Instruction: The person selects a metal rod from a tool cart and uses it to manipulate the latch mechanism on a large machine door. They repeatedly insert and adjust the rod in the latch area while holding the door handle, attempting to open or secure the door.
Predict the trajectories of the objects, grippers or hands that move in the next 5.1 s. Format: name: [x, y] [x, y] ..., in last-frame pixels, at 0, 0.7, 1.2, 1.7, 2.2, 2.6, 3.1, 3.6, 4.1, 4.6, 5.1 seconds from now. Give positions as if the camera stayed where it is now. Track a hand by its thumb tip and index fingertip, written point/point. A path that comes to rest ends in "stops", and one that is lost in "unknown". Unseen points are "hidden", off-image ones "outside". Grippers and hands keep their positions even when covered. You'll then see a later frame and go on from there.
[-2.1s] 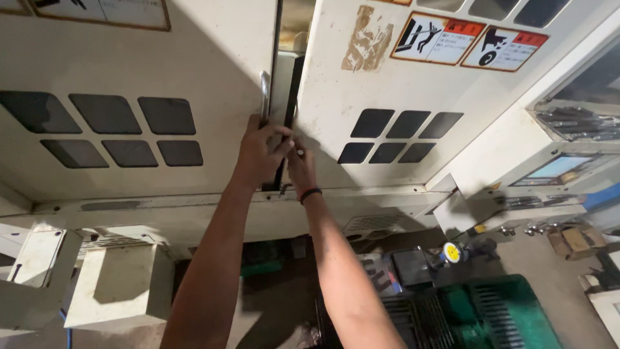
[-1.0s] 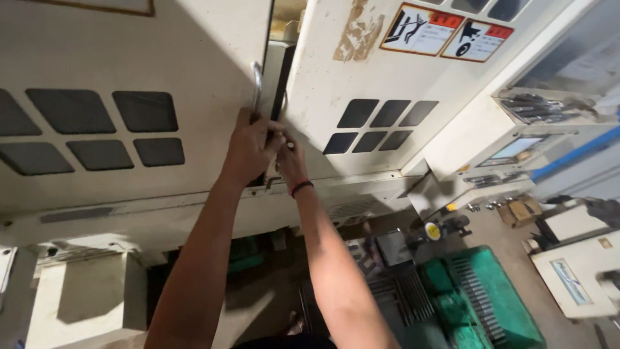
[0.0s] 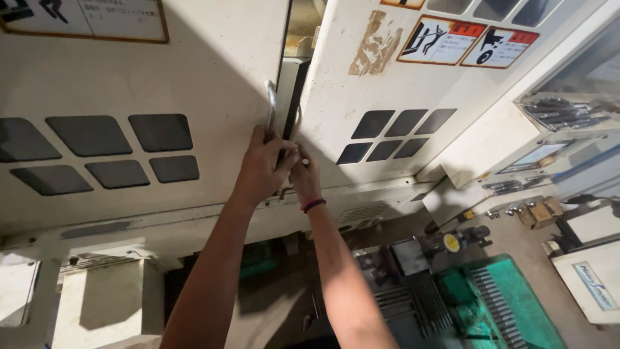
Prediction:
right hand: [294, 154]/[291, 145] [293, 156]/[292, 146] [291, 156]/[286, 148] [291, 157]/[282, 158] stops

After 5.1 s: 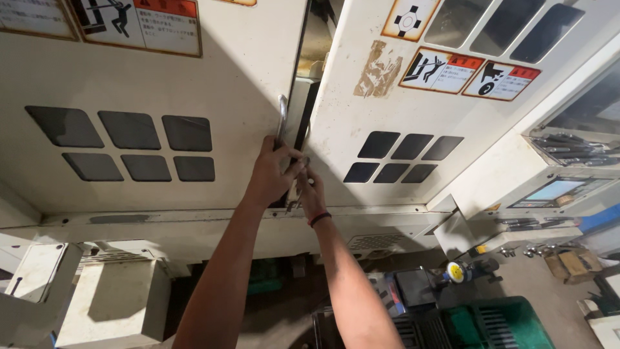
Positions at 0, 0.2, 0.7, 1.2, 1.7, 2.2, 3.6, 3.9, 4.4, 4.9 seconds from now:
short metal rod: [297, 190] [297, 189] [297, 189] [298, 189] [295, 188] [296, 188] [301, 186] [303, 187] [312, 188] [311, 188]
left hand: [302, 165]/[299, 156] [301, 165]/[299, 155] [301, 163]/[299, 155] [300, 163]/[298, 155] [298, 161]/[296, 154] [300, 163]/[297, 155] [309, 157]/[302, 158] [310, 157]/[303, 158] [319, 161]/[312, 161] [320, 161]/[312, 160]
right hand: [302, 170]/[294, 169] [302, 169]/[293, 170] [302, 169]/[294, 169] [302, 170]/[295, 171] [300, 170]/[293, 169] [301, 170]/[294, 166] [301, 172]/[293, 175] [303, 173]/[294, 174] [309, 175]/[302, 177] [310, 177]/[303, 179]

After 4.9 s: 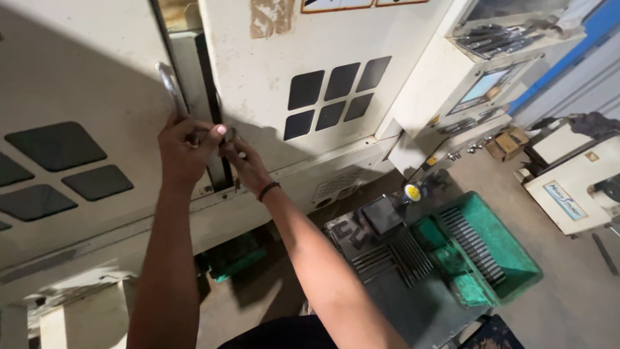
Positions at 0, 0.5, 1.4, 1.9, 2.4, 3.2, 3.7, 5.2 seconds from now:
short metal rod: [234, 160] [231, 161] [223, 168] stops
left hand: [221, 129]/[212, 130] [217, 128]/[210, 129] [205, 134]/[197, 133] stops
right hand: [227, 149]/[222, 153] [225, 148]/[219, 140] [220, 149]/[216, 158] stops

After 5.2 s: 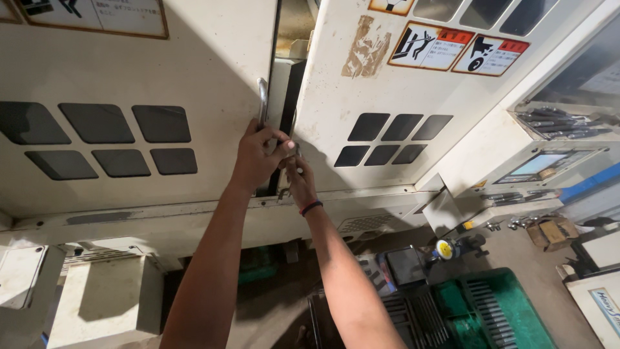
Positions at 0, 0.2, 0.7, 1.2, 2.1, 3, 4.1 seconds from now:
left hand: [292, 145]/[285, 141] [292, 145]/[286, 141] [292, 144]/[285, 142] [292, 145]/[285, 141] [291, 146]/[285, 142] [283, 145]/[265, 101] [280, 132]/[257, 91]

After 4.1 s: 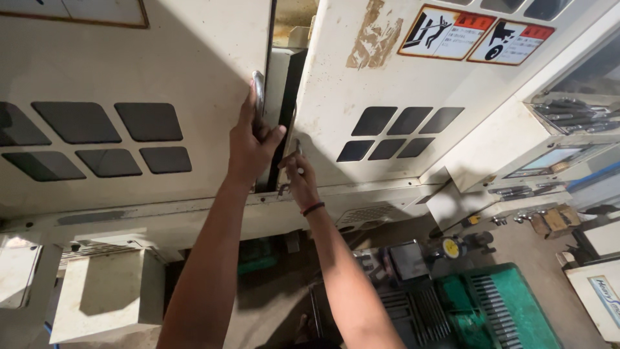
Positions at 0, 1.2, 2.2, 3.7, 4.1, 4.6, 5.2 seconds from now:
cream sliding machine door with metal handle: [108, 102] [108, 102] [108, 102] [80, 103] [98, 93] [118, 100] [110, 110]
left hand: [279, 130]/[253, 85] [279, 126]/[265, 124] [281, 134]/[266, 122] [248, 130]/[233, 123] [256, 125]/[242, 122] [251, 121]/[237, 126] [219, 120]/[204, 130]
right hand: [290, 158]/[281, 167] [305, 151]/[294, 136] [301, 152]/[293, 139] [297, 151]/[293, 138] [292, 151]/[290, 137] [295, 154]/[290, 140] [293, 157]/[290, 140]

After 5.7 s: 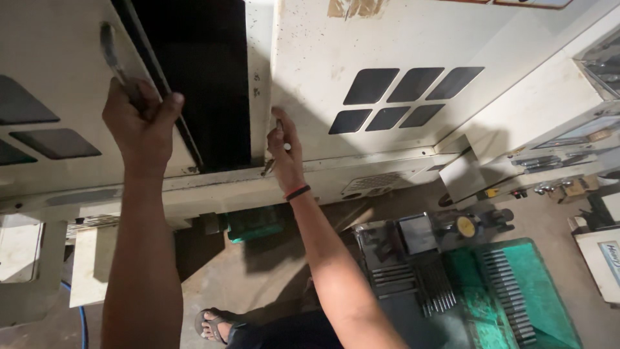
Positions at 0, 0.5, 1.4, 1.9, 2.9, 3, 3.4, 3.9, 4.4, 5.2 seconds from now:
cream sliding machine door with metal handle: [41, 78] [20, 76] outside outside outside outside outside outside outside outside
right hand: [276, 132]/[274, 110] [273, 133]/[274, 111] [272, 129]/[277, 108] [273, 131]/[273, 107] [273, 131]/[273, 108] [271, 132]/[270, 109] [268, 133]/[270, 111] [268, 135]/[265, 113] [261, 135]/[262, 114] [261, 136]/[262, 113]

